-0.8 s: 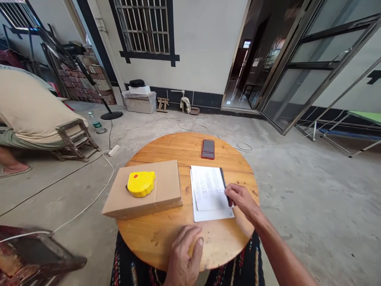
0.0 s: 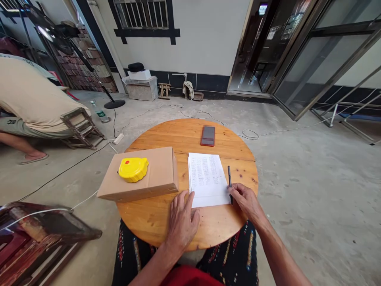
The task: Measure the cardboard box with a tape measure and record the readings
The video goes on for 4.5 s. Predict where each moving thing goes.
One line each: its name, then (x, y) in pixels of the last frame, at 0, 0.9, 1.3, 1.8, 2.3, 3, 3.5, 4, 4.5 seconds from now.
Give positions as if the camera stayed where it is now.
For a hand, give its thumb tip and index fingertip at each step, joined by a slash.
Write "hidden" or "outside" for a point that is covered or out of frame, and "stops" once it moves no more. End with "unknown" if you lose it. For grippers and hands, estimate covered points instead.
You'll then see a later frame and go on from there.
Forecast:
black pen: (230, 184) (260, 204) (217, 185) (209, 182) (209, 183) (212, 184) (213, 185) (212, 191) (207, 191)
left hand: (193, 209)/(194, 192) (195, 209)/(198, 199) (196, 208)/(199, 198) (196, 208)/(200, 198) (196, 207)/(200, 197) (196, 208)/(200, 198) (196, 208)/(200, 198) (196, 208)/(199, 197) (196, 208)/(198, 194)
right hand: (230, 188)/(236, 196) (242, 195)/(245, 198) (204, 181)/(202, 181) (199, 179)/(197, 182) (197, 180)/(198, 185) (200, 182)/(201, 186) (200, 181)/(201, 187) (198, 186)/(198, 191) (195, 187)/(195, 192)

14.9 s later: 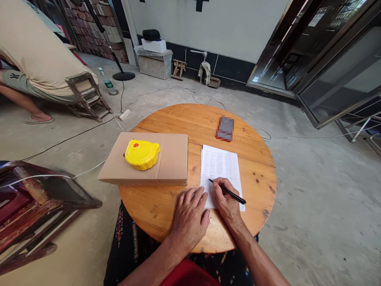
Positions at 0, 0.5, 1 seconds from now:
black pen: (227, 191) (217, 177) (216, 178)
right hand: (215, 183)/(214, 185) (224, 181)/(216, 168) (229, 183)/(220, 170)

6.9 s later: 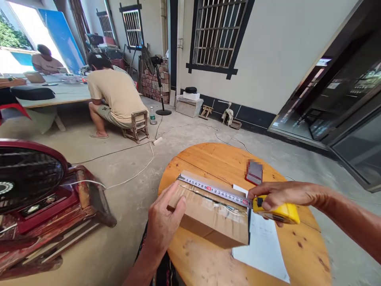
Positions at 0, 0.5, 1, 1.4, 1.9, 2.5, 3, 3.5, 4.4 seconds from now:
cardboard box: (210, 213) (206, 210) (207, 211) (206, 206) (202, 201) (203, 201) (202, 200) (200, 202) (200, 207)
yellow tape measure: (277, 211) (279, 214) (282, 220) (302, 275) outside outside (266, 233) (272, 256) outside
left hand: (181, 197)/(178, 183) (182, 198)/(180, 184) (181, 197)/(177, 183) (183, 204)/(174, 187) (185, 221)/(177, 195) (183, 220)/(176, 196) (181, 204)/(177, 186) (193, 166)/(191, 167) (168, 201)/(167, 189)
right hand: (265, 208)/(249, 207) (270, 215)/(256, 213) (274, 219)/(254, 212) (289, 252)/(264, 242) unknown

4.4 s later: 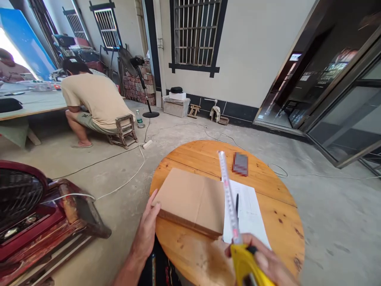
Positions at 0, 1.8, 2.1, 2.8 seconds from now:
yellow tape measure: (250, 268) outside outside outside
right hand: (248, 250)/(232, 253) (199, 262)/(185, 267) (201, 272)/(185, 268) outside

